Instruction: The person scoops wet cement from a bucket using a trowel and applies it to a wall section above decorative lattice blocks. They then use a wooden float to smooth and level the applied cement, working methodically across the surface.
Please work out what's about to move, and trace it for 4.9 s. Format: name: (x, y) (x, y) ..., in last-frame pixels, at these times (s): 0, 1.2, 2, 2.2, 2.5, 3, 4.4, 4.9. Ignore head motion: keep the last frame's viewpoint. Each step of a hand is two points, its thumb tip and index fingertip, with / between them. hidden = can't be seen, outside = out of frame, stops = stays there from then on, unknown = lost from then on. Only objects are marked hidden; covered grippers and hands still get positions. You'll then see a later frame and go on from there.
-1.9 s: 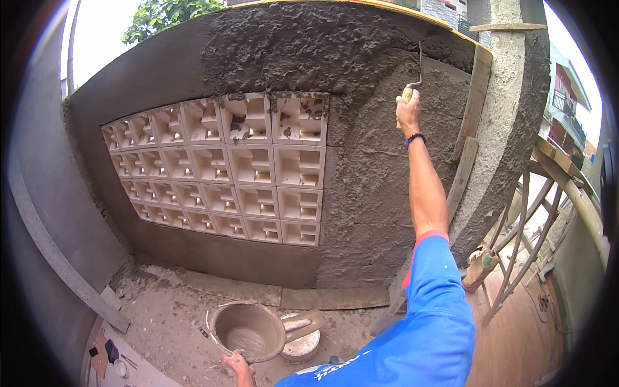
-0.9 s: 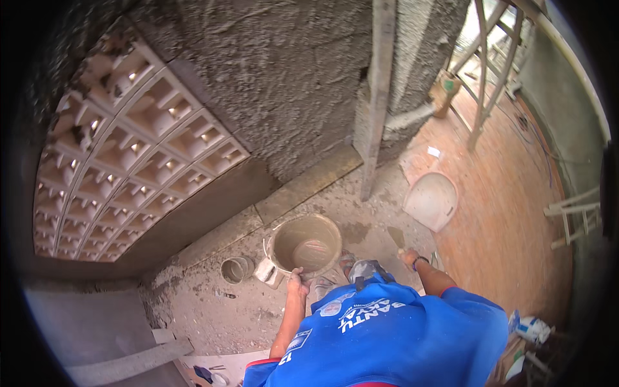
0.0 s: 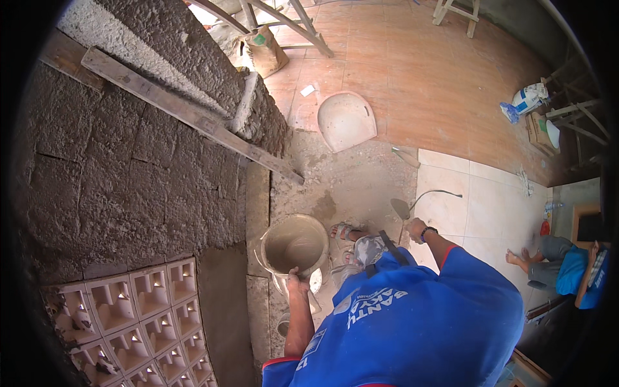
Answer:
metal cement trowel: (402, 212) (433, 184) (446, 234) (436, 233) (425, 226) (390, 222) (297, 280) (299, 281)
cement bucket with wire handle: (294, 246) (345, 210) (354, 203) (344, 197) stops
wooden plastering float: (292, 285) (292, 285) (292, 285) (292, 285) (292, 285) (292, 285) (293, 359) (275, 332)
left hand: (296, 267)/(297, 262) (341, 232)/(339, 231) (355, 220)/(349, 221) (359, 220)/(344, 228) (348, 251)/(336, 252) (336, 305)/(328, 311) (317, 367)/(313, 367) (300, 342)/(291, 341)
right hand: (406, 228)/(408, 231) (433, 209)/(437, 212) (461, 252)/(464, 255) (455, 246)/(458, 248) (447, 231)/(451, 231) (416, 212)/(422, 210) (317, 283)/(322, 274) (330, 311)/(335, 309)

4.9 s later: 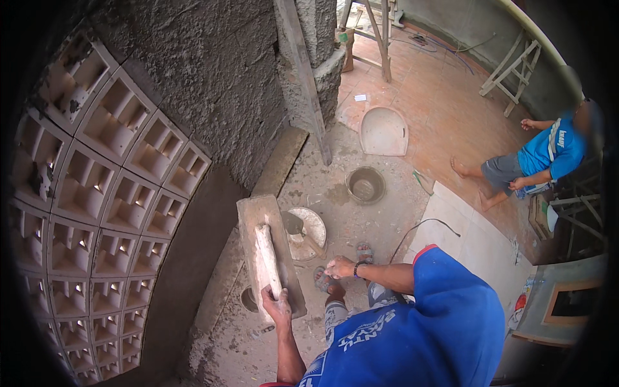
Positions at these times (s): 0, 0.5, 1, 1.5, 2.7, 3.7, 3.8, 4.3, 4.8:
wooden plastering float: (270, 258) (374, 204) (393, 196) (210, 214) hidden hidden hidden hidden hidden
left hand: (284, 290)/(274, 286) (354, 245)/(350, 230) (326, 264)/(323, 261) (271, 315)/(262, 305) (230, 341)/(225, 339) (218, 333)/(214, 331) (217, 331)/(213, 329) (214, 326)/(210, 323) (212, 325)/(208, 323)
right hand: (324, 273)/(328, 274) (348, 226)/(345, 225) (380, 221)/(381, 217) (236, 248)/(236, 237) unknown

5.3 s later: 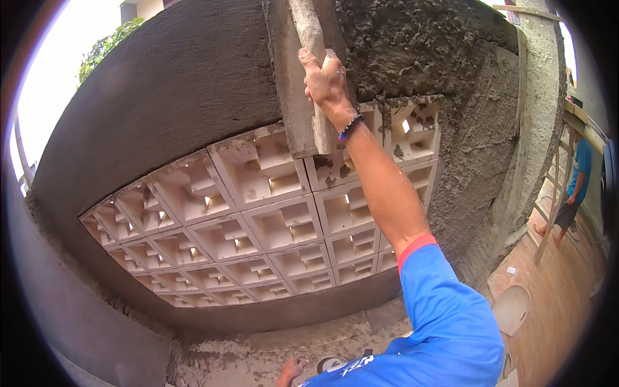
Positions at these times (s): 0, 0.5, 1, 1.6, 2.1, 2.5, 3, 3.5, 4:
wooden plastering float: (309, 66) (332, 45) (265, 105) (255, 84) (324, 56) (344, 48) (355, 44) (367, 34) (317, 88)
right hand: (302, 48)/(312, 56) (324, 15)/(331, 31) (263, 122)/(281, 114) (242, 80)/(260, 80) (319, 42)/(328, 51) (342, 29)/(346, 43) (352, 21)/(357, 38) (368, 4)/(369, 19) (315, 95)/(334, 90)

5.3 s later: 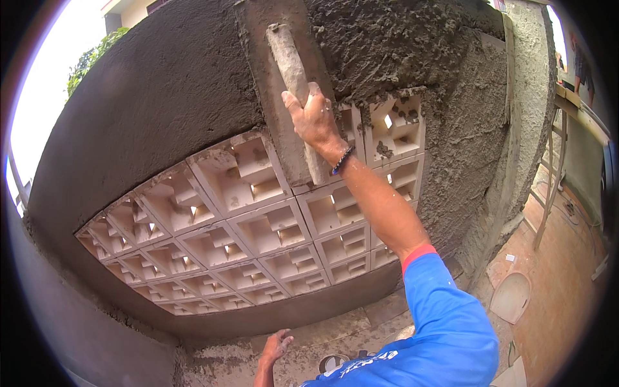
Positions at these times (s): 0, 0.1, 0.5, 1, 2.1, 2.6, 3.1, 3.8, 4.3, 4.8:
wooden plastering float: (291, 89) (288, 98) (301, 70) (278, 172) (340, 28) (389, 24) (382, 64) (420, 44) (467, 64) (438, 52)
left hand: (293, 339)/(287, 330) (283, 326)/(277, 315) (289, 335)/(283, 326) (302, 337)/(298, 327) (221, 21)/outside outside outside outside outside outside
right hand: (288, 95)/(304, 93) (282, 101)/(299, 98) (291, 63)/(302, 70) (277, 194)/(290, 186) (337, 12)/(351, 20) outside/(396, 9) (382, 52)/(393, 56) (421, 23)/(428, 34) (472, 47)/(475, 58) (445, 28)/(444, 37)

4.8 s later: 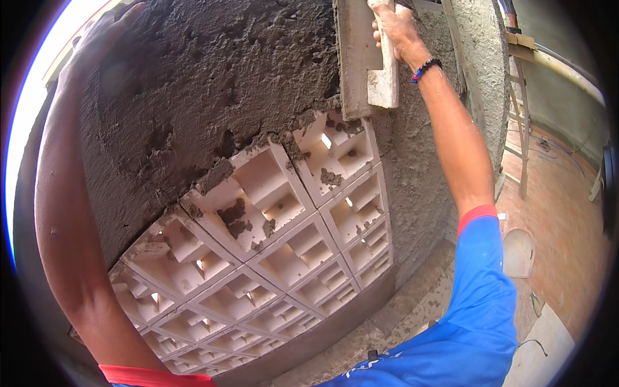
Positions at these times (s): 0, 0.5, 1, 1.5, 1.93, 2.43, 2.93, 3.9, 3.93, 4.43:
wooden plastering float: (370, 34) (374, 82) (400, 93) (347, 23) (343, 27) (283, 69) (249, 113) (289, 190) (284, 178) (186, 119)
left hand: (141, 12)/(124, 5) (149, 8)/(133, 2) (146, 14)/(132, 9) (152, 15)/(136, 7) (141, 23)/(126, 12) (137, 30)/(122, 16) (132, 33)/(117, 18) (107, 62)/(93, 39) (103, 66)/(89, 42) (69, 205)/(43, 172)
right hand: (371, 3)/(374, 14) (378, 74)/(389, 79) (407, 100)/(410, 103) (344, 2)/(356, 11) (339, 1)/(350, 11) (277, 46)/(290, 49) (235, 96)/(254, 97) (293, 230)/(305, 213) (287, 218)/(298, 201) (168, 110)/(189, 103)

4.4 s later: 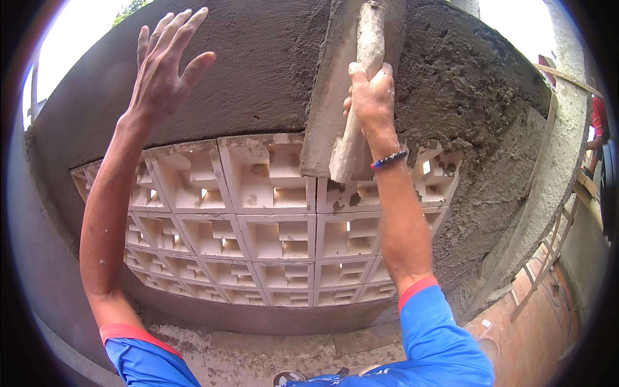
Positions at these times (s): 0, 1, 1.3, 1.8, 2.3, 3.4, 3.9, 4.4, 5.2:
wooden plastering float: (356, 82) (295, 137) (310, 72) (285, 140) (311, 54) (317, 90) (245, 106) (305, 64) (358, 110)
left hand: (212, 58)/(202, 11) (157, 284)/(137, 251) (157, 289)/(139, 260) (190, 288)/(174, 257) (197, 295)/(181, 264) (210, 310)/(196, 281) (228, 302)/(218, 275) (223, 313)/(213, 288) (234, 321)/(228, 300)
right hand: (352, 67)/(362, 73) (290, 155)/(309, 141) (301, 63)/(323, 64) (276, 153)/(295, 144) (298, 42)/(319, 45) (309, 89)/(325, 90) (234, 116)/(256, 102) (296, 57)/(322, 49) (370, 122)/(383, 107)

